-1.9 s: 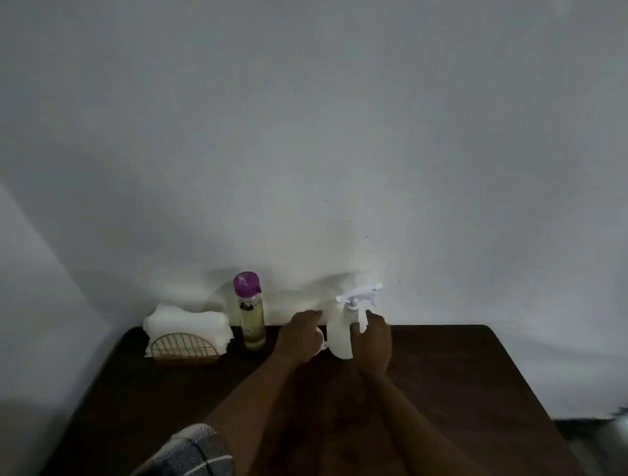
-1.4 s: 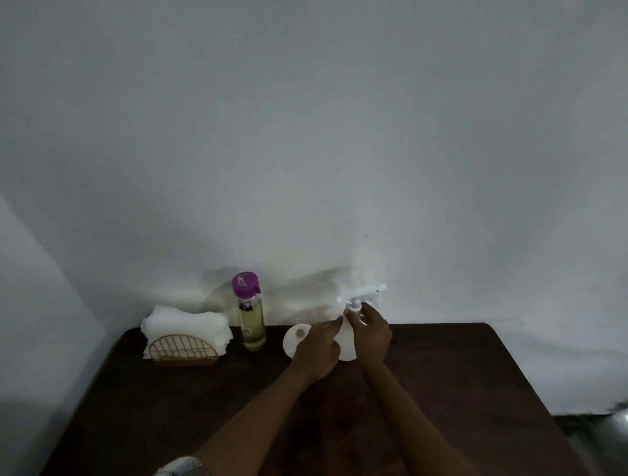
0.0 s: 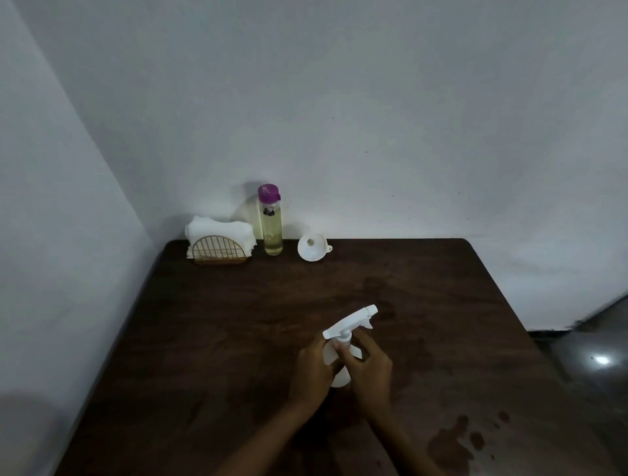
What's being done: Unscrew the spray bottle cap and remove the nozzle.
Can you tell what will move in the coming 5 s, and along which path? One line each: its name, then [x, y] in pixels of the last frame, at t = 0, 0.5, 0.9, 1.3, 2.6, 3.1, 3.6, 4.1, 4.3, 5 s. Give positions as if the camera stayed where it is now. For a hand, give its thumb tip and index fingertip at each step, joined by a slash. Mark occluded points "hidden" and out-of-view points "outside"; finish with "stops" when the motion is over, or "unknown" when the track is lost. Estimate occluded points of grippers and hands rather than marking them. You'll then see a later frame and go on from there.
left hand: [353, 345]/[339, 333] [340, 345]/[335, 332] [334, 350]/[339, 327] [339, 334]/[346, 332] stops
right hand: [337, 343]/[338, 339] [334, 339]/[341, 333] [335, 343]/[342, 330] [335, 341]/[337, 330] [334, 338]/[340, 329] [333, 337]/[339, 325] [334, 339]/[340, 331] stops

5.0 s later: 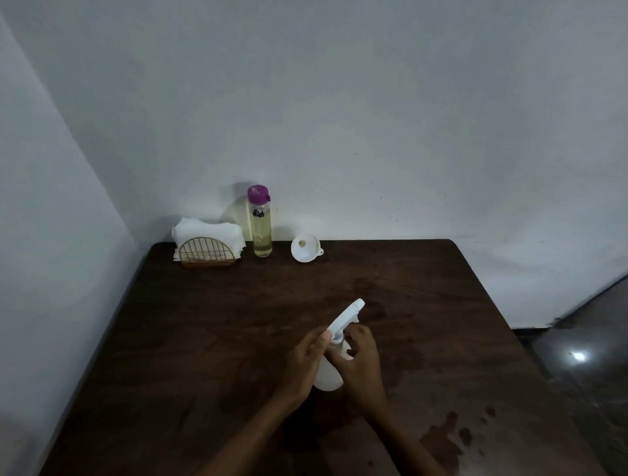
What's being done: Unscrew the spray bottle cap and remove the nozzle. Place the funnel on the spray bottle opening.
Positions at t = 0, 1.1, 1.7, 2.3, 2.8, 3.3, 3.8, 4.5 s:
white spray nozzle with tube: [344, 321] [363, 307] [416, 283] [451, 261] [497, 192] [398, 313] [388, 329] [382, 335]
left hand: [328, 333]/[337, 332] [345, 347]/[334, 327] [346, 349]/[341, 331] [346, 350]/[341, 330] [346, 350]/[341, 330] [350, 349]/[343, 329] [350, 350]/[343, 330] [299, 288]/[298, 281]
right hand: [320, 343]/[331, 336] [345, 331]/[346, 323] [393, 298]/[397, 285] [426, 270]/[427, 261] [465, 207]/[462, 201] [394, 323]/[396, 324] [383, 350]/[393, 342] [338, 279]/[339, 287]

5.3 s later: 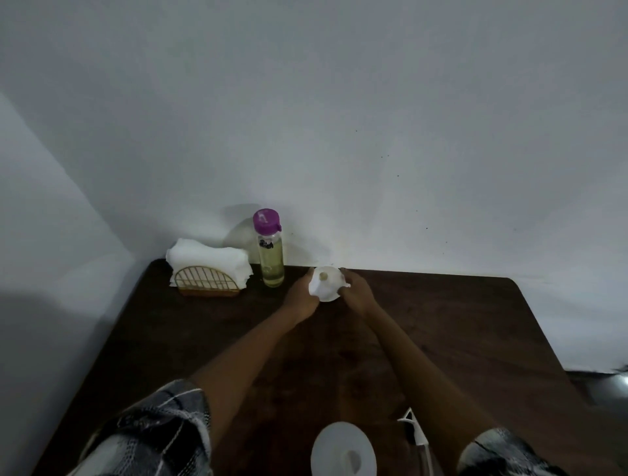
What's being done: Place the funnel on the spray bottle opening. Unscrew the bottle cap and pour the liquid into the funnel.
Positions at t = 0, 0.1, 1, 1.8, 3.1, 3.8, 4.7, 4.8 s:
white plastic funnel: [327, 284] [328, 286] [363, 439] [358, 456] [358, 463] stops
clear bottle of yellow liquid: [271, 259] [271, 259] [271, 259] [271, 259] [271, 260] [312, 251] outside outside
purple bottle cap: [266, 221] [266, 221] [266, 221] [266, 221] [267, 221] [299, 202] outside outside
left hand: [319, 291]/[317, 272] [315, 299]/[316, 271] [330, 443]/[336, 399] [327, 454]/[330, 412] [278, 244]/[254, 210] [320, 228]/[301, 181] outside outside
right hand: [337, 284]/[337, 277] [343, 288]/[343, 271] [410, 421]/[398, 414] [403, 446]/[388, 435] [330, 307]/[323, 306] [345, 286]/[350, 255] outside outside

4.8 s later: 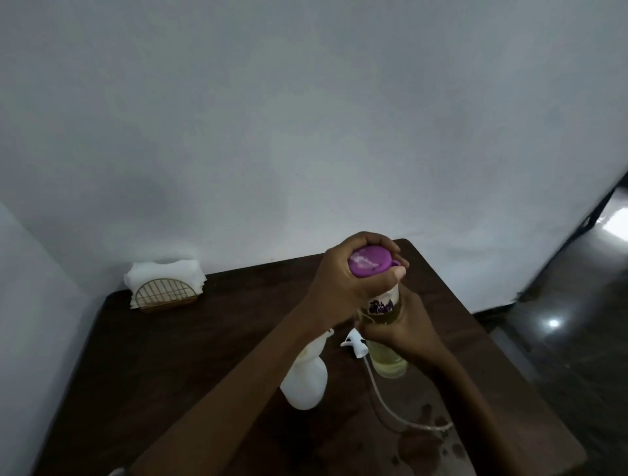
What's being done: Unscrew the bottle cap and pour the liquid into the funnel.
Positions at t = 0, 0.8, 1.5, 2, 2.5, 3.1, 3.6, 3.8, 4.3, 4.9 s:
clear bottle of yellow liquid: [385, 329] [379, 349] [369, 347] [367, 349] [364, 348] [362, 348] [358, 347] [356, 347] [351, 347] [346, 336]
purple bottle cap: [371, 262] [373, 285] [357, 287] [349, 293] [341, 289] [337, 296] [325, 300] [322, 297] [310, 304] [266, 284]
left hand: [405, 276]/[397, 249] [399, 306]/[370, 254] [372, 286]/[371, 242] [362, 306]/[385, 266] [356, 313]/[370, 253] [348, 310]/[367, 270] [337, 317]/[364, 287] [346, 308]/[355, 281] [321, 319]/[347, 287] [294, 294]/[278, 263]
right hand: [358, 327]/[358, 300] [347, 336]/[354, 298] [337, 337]/[347, 299] [336, 340]/[344, 305] [332, 337]/[342, 300] [331, 337]/[343, 306] [328, 339]/[340, 311] [325, 340]/[339, 316] [324, 349]/[333, 321] [324, 346]/[332, 316]

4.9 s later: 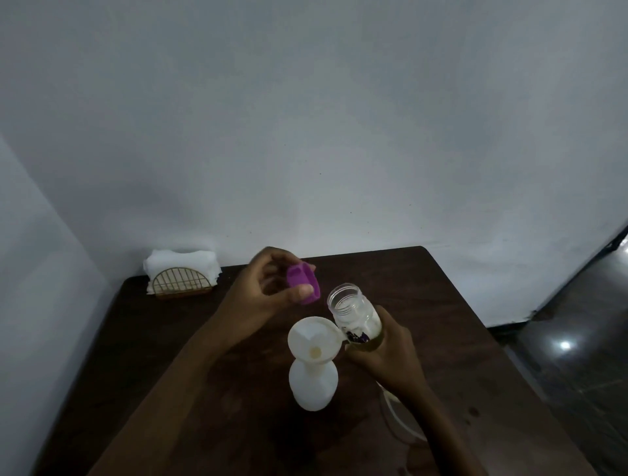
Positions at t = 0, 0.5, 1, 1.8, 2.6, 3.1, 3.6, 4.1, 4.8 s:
clear bottle of yellow liquid: [369, 341] [376, 338] [378, 335] [377, 316] [375, 312] stops
purple bottle cap: [303, 282] [257, 385] hidden hidden hidden hidden hidden hidden hidden
left hand: [318, 293]/[303, 261] [272, 397]/[256, 359] [304, 381]/[263, 322] [335, 362]/[299, 294] [333, 359]/[299, 298] stops
right hand: [342, 348]/[351, 318] [354, 353]/[363, 327] [360, 352]/[370, 331] [358, 337]/[358, 304] stops

